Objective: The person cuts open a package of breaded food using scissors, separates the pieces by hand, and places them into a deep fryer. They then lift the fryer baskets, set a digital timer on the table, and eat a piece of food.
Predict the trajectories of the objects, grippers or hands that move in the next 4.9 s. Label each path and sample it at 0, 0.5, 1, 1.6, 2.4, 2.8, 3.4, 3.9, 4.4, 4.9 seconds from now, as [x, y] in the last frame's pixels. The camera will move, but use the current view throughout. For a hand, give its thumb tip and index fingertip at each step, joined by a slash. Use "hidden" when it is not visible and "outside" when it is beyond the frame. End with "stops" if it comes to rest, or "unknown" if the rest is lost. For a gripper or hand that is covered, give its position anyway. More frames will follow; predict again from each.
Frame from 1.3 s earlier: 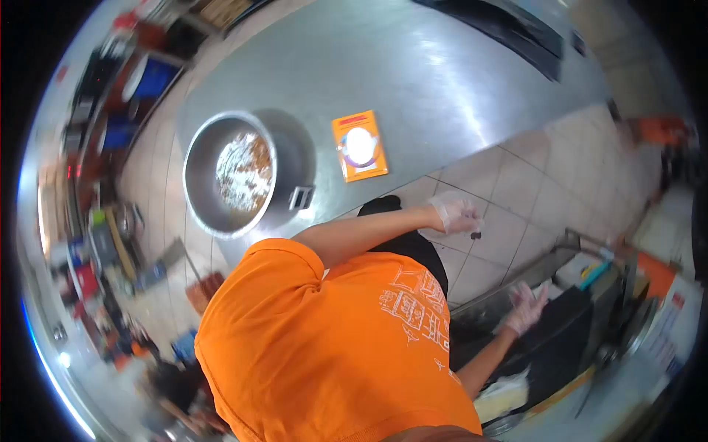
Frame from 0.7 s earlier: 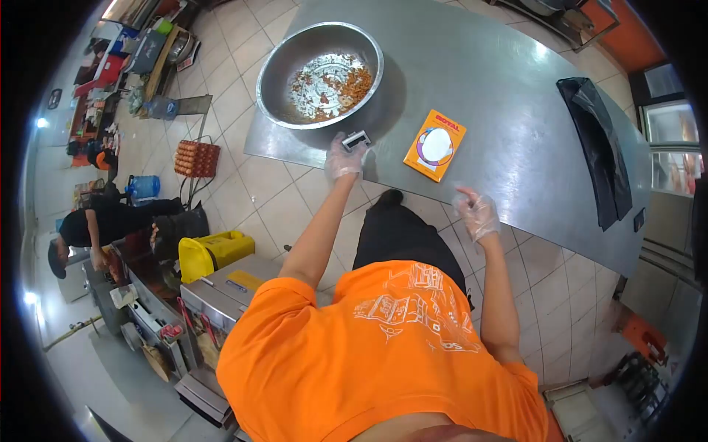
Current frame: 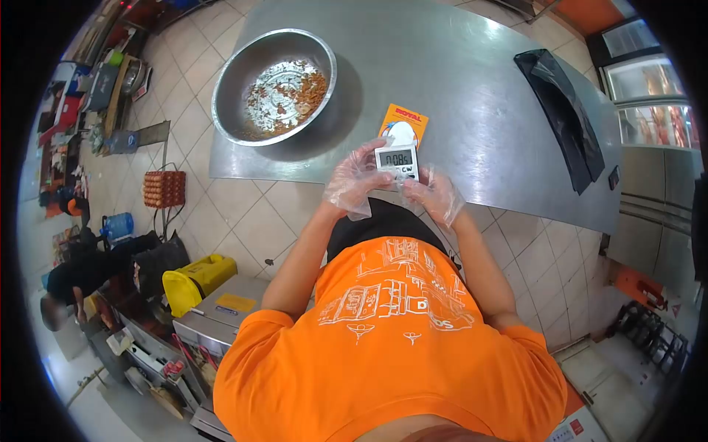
white digital timer: [397, 162] [420, 176] [428, 185] [426, 185] [425, 194] [425, 205] [353, 158] [331, 142] stops
small piece of fried food: hidden hidden hidden hidden hidden hidden hidden [296, 107] [298, 110] [281, 94]
left hand: [389, 172]/[385, 141] [410, 200]/[402, 146] [414, 197]/[410, 150] [419, 193]/[412, 152] [416, 200]/[414, 159] [420, 211]/[412, 169] [351, 163]/[351, 146] [327, 142]/[326, 144] [313, 151]/[312, 153] [311, 153]/[311, 150]
right hand: [404, 180]/[401, 179] [425, 190]/[416, 187] [427, 201]/[420, 192] [420, 197]/[415, 187] [420, 208]/[415, 192] [421, 218]/[414, 205] [357, 165]/[362, 159] [295, 101]/[307, 99] [296, 105]/[305, 103] [276, 94]/[285, 95]

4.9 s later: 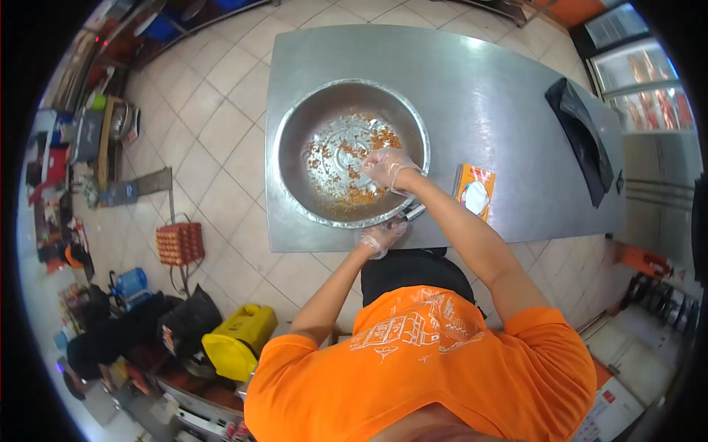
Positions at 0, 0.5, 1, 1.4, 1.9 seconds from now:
small piece of fried food: [368, 165] [597, 281] [598, 424] [611, 410] hidden
left hand: [406, 226]/[397, 219] [450, 263]/[445, 246] [538, 301]/[541, 286] [555, 310]/[554, 298] [594, 303]/[593, 299]
right hand: [365, 166]/[370, 164] [595, 293]/[596, 276] [593, 427]/[601, 426] [611, 409]/[617, 405] [637, 373]/[638, 371]

